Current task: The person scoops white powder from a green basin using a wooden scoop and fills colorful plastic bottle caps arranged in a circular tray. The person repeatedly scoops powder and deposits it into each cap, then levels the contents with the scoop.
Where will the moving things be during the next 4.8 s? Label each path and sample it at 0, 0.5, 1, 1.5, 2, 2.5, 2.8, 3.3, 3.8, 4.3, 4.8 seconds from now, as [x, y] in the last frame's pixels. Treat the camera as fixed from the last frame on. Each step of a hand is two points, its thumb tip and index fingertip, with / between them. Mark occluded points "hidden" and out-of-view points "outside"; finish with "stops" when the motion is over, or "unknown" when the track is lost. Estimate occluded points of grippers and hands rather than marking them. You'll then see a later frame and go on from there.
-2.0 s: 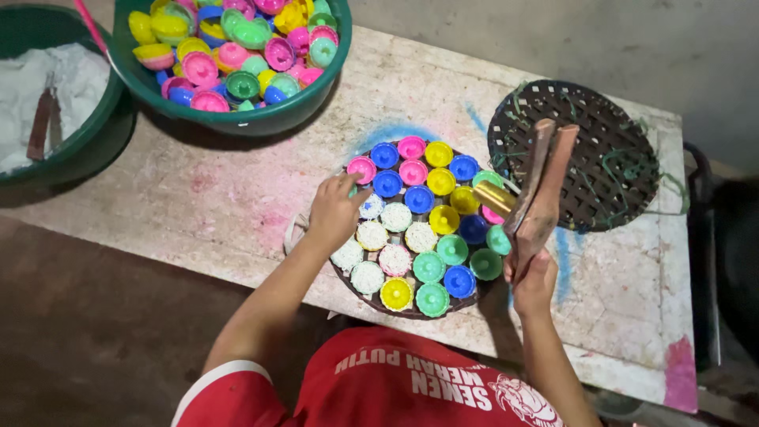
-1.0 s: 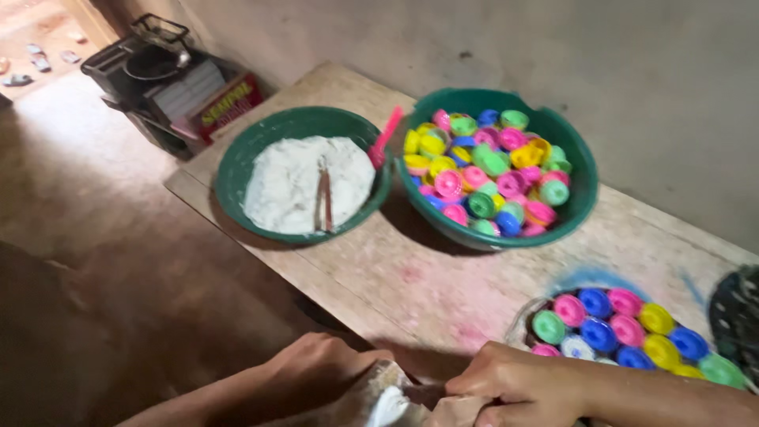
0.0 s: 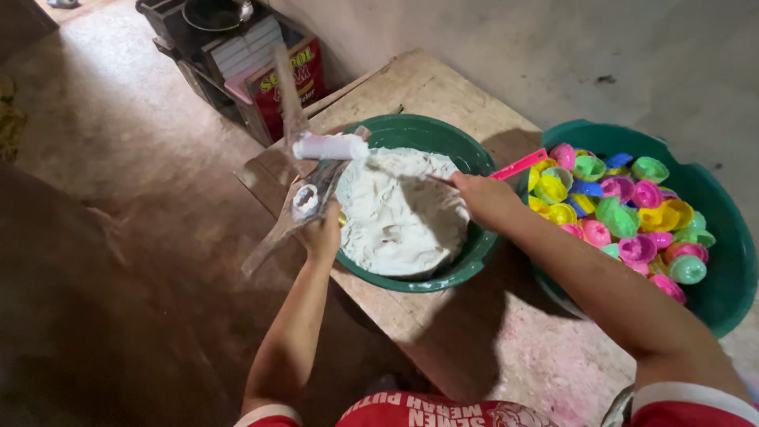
wooden dough press with brass cylinder: [311, 184] [312, 185] [358, 200] [393, 227] [370, 186] [403, 198] [414, 240] [391, 237] [420, 218] outside outside
thin brown wooden spatula: [441, 180] [390, 205] [446, 230] [494, 250] [435, 249] [469, 243] [515, 259] [509, 271] [444, 211] stops
left hand: [335, 207]/[332, 202] [339, 208]/[338, 205] [371, 202]/[354, 163] [400, 241]/[396, 208] [387, 208]/[371, 170] [401, 204]/[398, 170] [424, 251]/[424, 221] [396, 251]/[402, 214] [410, 262]/[416, 263] outside/[662, 416] outside
right hand: [463, 197]/[453, 188] [407, 233]/[381, 205] [489, 235]/[455, 220] [474, 264]/[462, 247] [463, 269]/[452, 234] [496, 255]/[476, 241] [466, 274]/[458, 259] [452, 274]/[446, 256] [491, 187]/[494, 138] outside outside

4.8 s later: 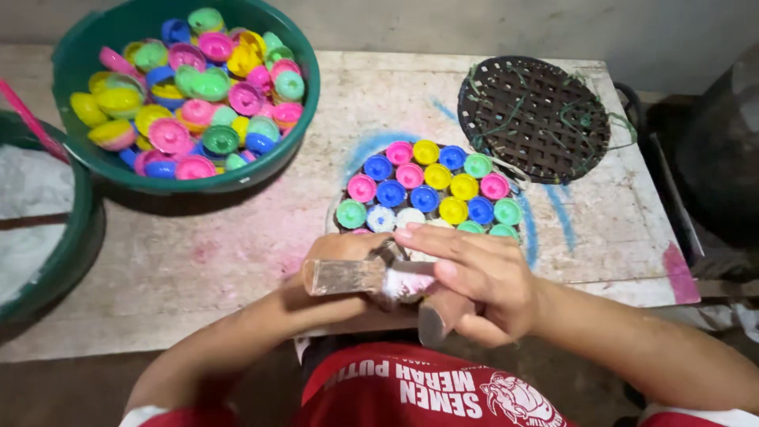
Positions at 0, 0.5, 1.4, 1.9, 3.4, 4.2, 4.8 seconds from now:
wooden dough press with brass cylinder: [397, 282] [423, 183] [405, 173] [406, 167] [495, 182] [503, 183] [433, 171]
left hand: [405, 316]/[408, 261] [408, 214]/[419, 167] [338, 126]/[349, 124] [341, 115]/[354, 114] [369, 209]/[365, 211] [366, 199]/[376, 189] [357, 101]/[402, 96]
right hand: [444, 308]/[437, 260] [494, 197]/[429, 219] [434, 185]/[437, 222] [436, 181]/[439, 213] [517, 209]/[474, 205] [521, 217]/[479, 210] [473, 181]/[452, 212]

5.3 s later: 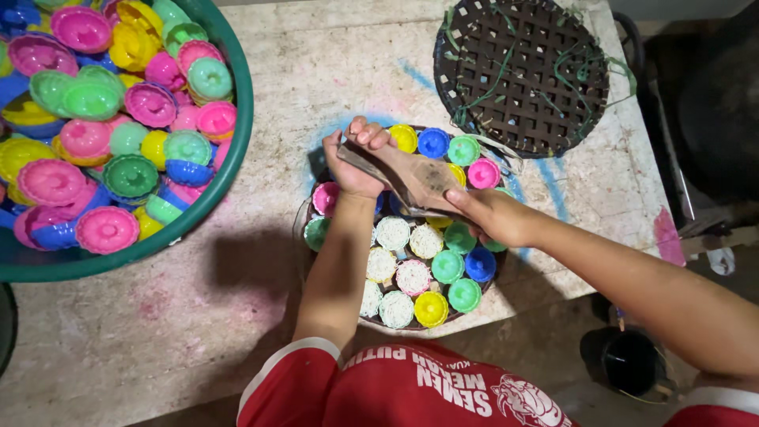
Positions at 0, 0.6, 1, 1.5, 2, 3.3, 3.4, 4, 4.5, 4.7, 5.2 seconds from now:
wooden dough press with brass cylinder: [421, 184] [415, 182] [414, 175] [425, 171] [431, 166] [443, 190] [441, 189] [454, 177] [475, 156] [498, 151] [474, 424]
left hand: [336, 133]/[354, 135] [333, 128]/[350, 132] [335, 116]/[353, 123] [346, 114]/[365, 117] [395, 164]/[401, 166] [376, 134]/[383, 149] [372, 131]/[379, 146] [389, 126]/[403, 131] [423, 179]/[419, 144] [397, 211]/[423, 178] outside/[497, 406]
right hand: [454, 192]/[465, 226] [442, 191]/[458, 224] [443, 184]/[454, 212] [455, 180]/[465, 208] [462, 187]/[473, 211] [471, 205]/[483, 217] [466, 205]/[477, 214] [486, 193]/[492, 209] [502, 181]/[502, 198] [524, 178]/[517, 197] outside/[539, 349]

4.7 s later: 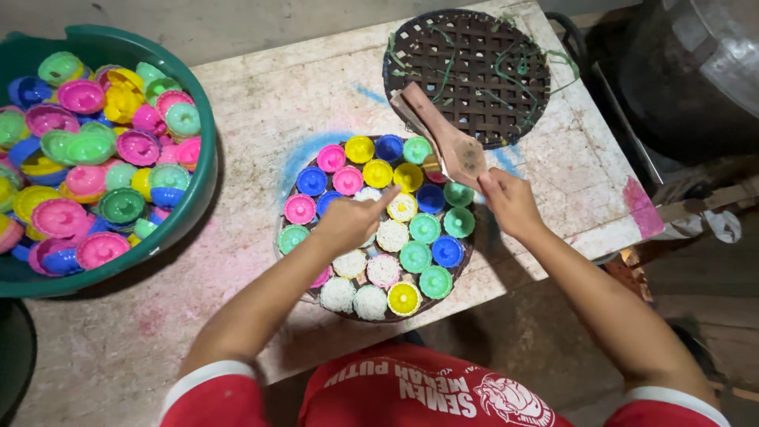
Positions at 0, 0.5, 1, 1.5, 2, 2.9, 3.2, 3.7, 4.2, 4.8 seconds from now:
wooden dough press with brass cylinder: [454, 154] [401, 372] outside outside outside outside outside outside outside outside
left hand: [374, 221]/[394, 188] [405, 390]/[426, 359] outside outside outside outside outside outside outside outside
right hand: [479, 174]/[482, 195] [456, 375]/[450, 296] outside outside outside outside outside outside outside outside

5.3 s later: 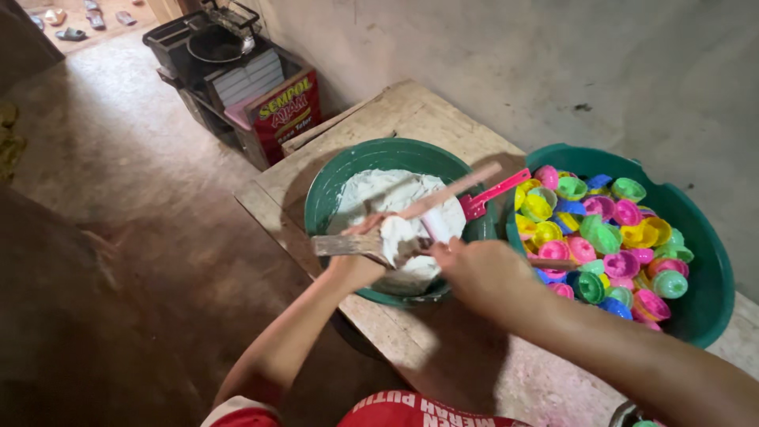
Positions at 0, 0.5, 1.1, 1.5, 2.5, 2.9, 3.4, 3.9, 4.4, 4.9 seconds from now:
wooden dough press with brass cylinder: [385, 237] [381, 222] [368, 194] [374, 187] outside outside outside outside outside outside
thin brown wooden spatula: [498, 257] [496, 230] [418, 245] [436, 233] [692, 373] hidden hidden hidden hidden hidden
left hand: [407, 248]/[398, 220] [402, 239]/[394, 198] [381, 202]/[367, 174] [391, 212]/[380, 177] outside outside outside outside outside outside
right hand: [454, 265]/[445, 252] [438, 236]/[436, 234] [423, 259]/[415, 228] [438, 246]/[432, 218] outside outside outside outside outside outside

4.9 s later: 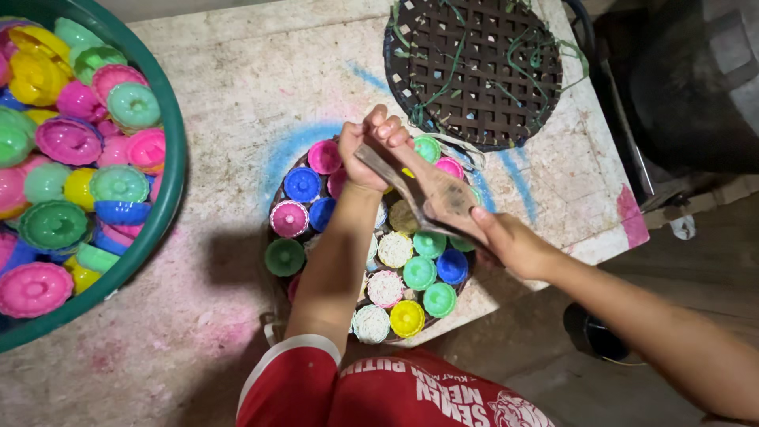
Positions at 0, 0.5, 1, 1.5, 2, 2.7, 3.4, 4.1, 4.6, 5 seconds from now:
wooden dough press with brass cylinder: [439, 199] [447, 192] [473, 203] [449, 226] [444, 223] [445, 214] [453, 211] [444, 247] [471, 229] [477, 232]
left hand: [358, 123]/[373, 121] [386, 179]/[399, 179] [412, 197]/[408, 161] [370, 158]/[385, 169] [368, 152]/[379, 162] [376, 148]/[388, 156] [392, 167]/[416, 187] [375, 192]/[398, 169] [389, 274]/[396, 265] [396, 276]/[394, 269]
right hand: [477, 207]/[477, 252] [489, 210]/[481, 242] [515, 223]/[489, 253] [486, 243]/[481, 266] [474, 239]/[474, 258] [482, 229]/[485, 254] [488, 230]/[491, 256] [493, 256]/[492, 286] [511, 257]/[507, 284] [515, 259]/[502, 283]

